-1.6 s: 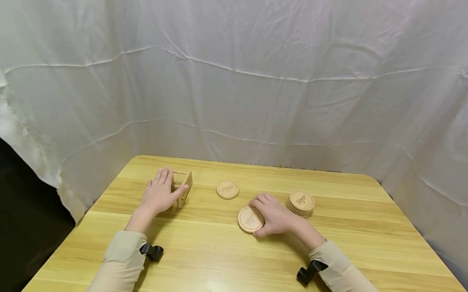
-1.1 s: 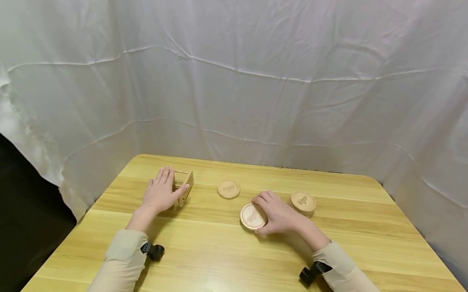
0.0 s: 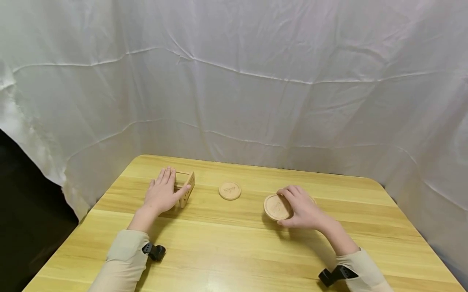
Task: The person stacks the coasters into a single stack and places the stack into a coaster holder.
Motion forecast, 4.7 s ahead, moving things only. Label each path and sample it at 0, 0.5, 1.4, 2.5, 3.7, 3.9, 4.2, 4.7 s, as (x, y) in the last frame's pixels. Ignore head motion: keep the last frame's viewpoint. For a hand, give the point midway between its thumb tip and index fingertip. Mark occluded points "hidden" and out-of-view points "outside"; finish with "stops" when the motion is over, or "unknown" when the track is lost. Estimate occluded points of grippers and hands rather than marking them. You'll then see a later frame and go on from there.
round wooden coaster: (277, 207) (287, 205) (302, 201) stops
right hand: (279, 208) (289, 206) (303, 202) (308, 201) (308, 199) (308, 196) (307, 192) unknown

